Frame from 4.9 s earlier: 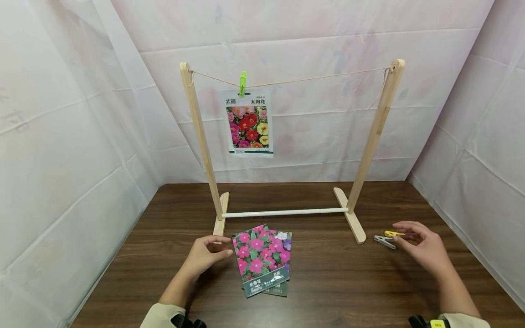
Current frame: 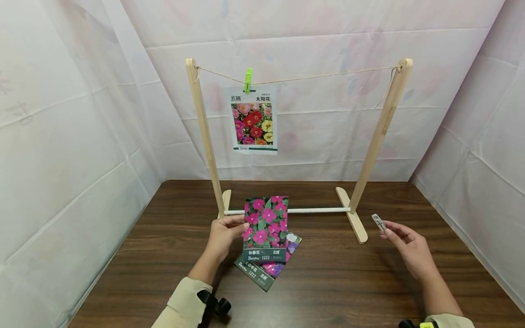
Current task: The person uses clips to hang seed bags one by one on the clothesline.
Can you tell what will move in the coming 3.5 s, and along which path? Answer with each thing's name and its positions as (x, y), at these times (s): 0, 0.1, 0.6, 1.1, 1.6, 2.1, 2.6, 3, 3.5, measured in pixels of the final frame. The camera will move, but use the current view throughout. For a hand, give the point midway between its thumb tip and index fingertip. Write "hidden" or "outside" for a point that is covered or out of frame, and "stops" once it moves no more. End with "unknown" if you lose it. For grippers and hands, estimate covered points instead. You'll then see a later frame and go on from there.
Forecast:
dark seed packet with pink flowers: (266, 230) (266, 228) (271, 222) (277, 212) (287, 200) (294, 183) (298, 165) (301, 159) (305, 147)
grey clothespin: (379, 223) (379, 223) (374, 220) (380, 212) (380, 201) (376, 184) (373, 164) (367, 145) (361, 115)
left hand: (240, 223) (240, 222) (245, 214) (252, 204) (260, 192) (266, 174) (269, 158) (272, 149) (276, 136)
right hand: (378, 229) (378, 227) (379, 224) (383, 215) (385, 202) (379, 184) (375, 162) (369, 142) (365, 111)

